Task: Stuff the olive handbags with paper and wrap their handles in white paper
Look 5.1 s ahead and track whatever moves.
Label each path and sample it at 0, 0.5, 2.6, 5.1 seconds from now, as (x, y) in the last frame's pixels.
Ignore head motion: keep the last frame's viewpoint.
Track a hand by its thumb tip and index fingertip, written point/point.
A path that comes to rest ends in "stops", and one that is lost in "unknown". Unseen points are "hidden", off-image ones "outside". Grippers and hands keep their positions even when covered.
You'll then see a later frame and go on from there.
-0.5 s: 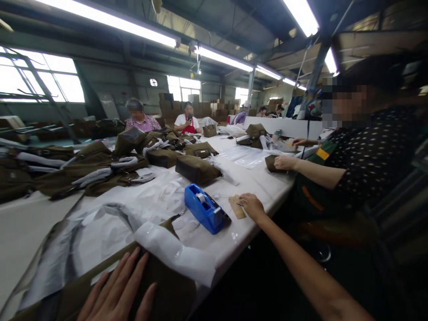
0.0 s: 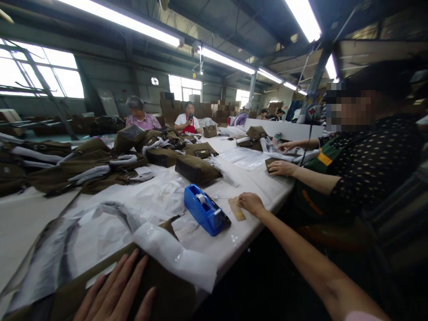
olive handbag with hang tag and wrapped strap: hidden (129, 294) (84, 316) outside
small clear protective film: (239, 203) (247, 188) hidden outside
right hand: (237, 200)/(240, 200) (239, 175)/(240, 180) (91, 301)/(106, 313) (88, 308)/(109, 309)

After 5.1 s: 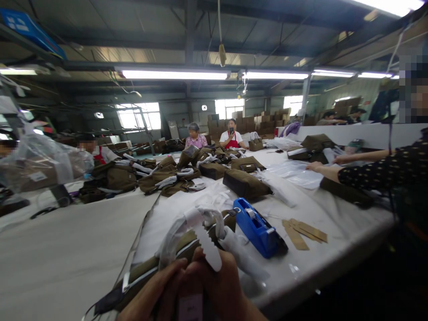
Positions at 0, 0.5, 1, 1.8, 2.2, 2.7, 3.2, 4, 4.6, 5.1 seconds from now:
small clear protective film: (191, 305) (191, 294) (192, 283) (187, 276) (191, 274) (189, 276) (189, 276) (186, 279) stops
right hand: (188, 266)/(196, 275) (188, 267)/(186, 276) (191, 258)/(190, 263) (192, 264)/(180, 264) (189, 263)/(191, 252) (190, 268)/(184, 263) (191, 261)/(189, 262) (186, 269)/(182, 269) (181, 275)/(181, 274) (180, 276)/(178, 280)

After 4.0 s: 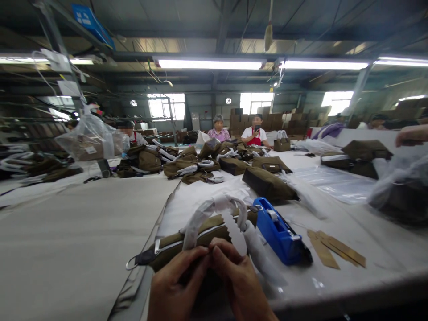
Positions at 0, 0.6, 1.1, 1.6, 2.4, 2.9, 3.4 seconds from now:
olive handbag with hang tag and wrapped strap: (199, 252) (199, 250) (199, 251) (198, 263) (211, 274) (203, 264) (206, 260)
left hand: (207, 260)/(208, 254) (203, 258)/(203, 256) (199, 256)/(203, 256) (162, 281)/(148, 261) (209, 251)/(214, 233) (216, 269)/(215, 244) (215, 267)/(217, 246)
right hand: (213, 251)/(209, 251) (207, 256)/(205, 254) (205, 256)/(203, 259) (257, 241)/(262, 222) (214, 258)/(209, 237) (215, 250)/(210, 232) (218, 250)/(211, 232)

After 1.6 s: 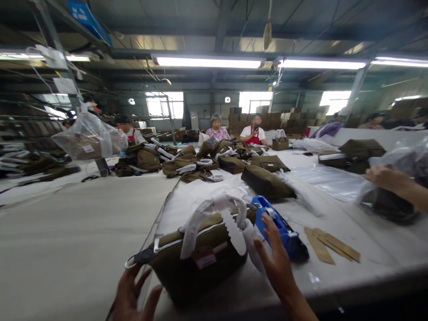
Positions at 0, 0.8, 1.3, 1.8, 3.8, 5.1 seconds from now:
olive handbag with hang tag and wrapped strap: (197, 259) (212, 269) (208, 267) (211, 269) hidden hidden
left hand: (162, 276)/(148, 257) (209, 247)/(213, 229) (215, 264)/(214, 241) (214, 262)/(216, 242) (174, 232)/(176, 210) unknown
right hand: (255, 237)/(261, 219) (213, 253)/(208, 233) (214, 246)/(210, 229) (217, 247)/(211, 229) unknown

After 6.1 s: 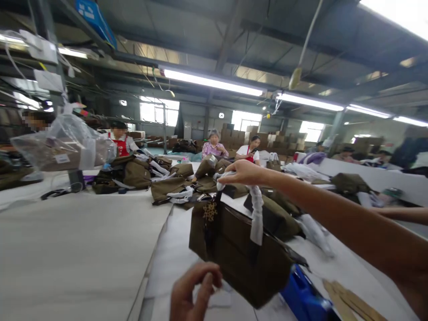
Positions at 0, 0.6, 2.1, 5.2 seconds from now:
olive handbag with gold charm: (237, 250) hidden hidden outside
left hand: (199, 278)/(206, 272) outside outside outside
right hand: (218, 182)/(227, 183) outside outside (261, 284)/(249, 278)

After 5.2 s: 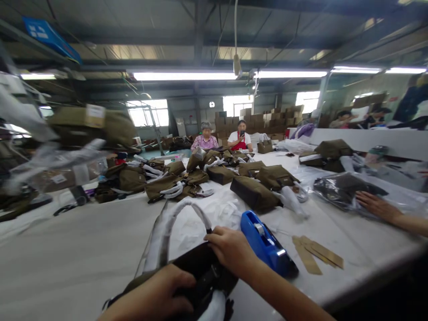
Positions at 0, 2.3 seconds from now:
olive handbag with gold charm: (184, 285) (194, 304)
left hand: (187, 311)/(192, 311) outside
right hand: (212, 244)/(204, 242) (180, 280)/(186, 278)

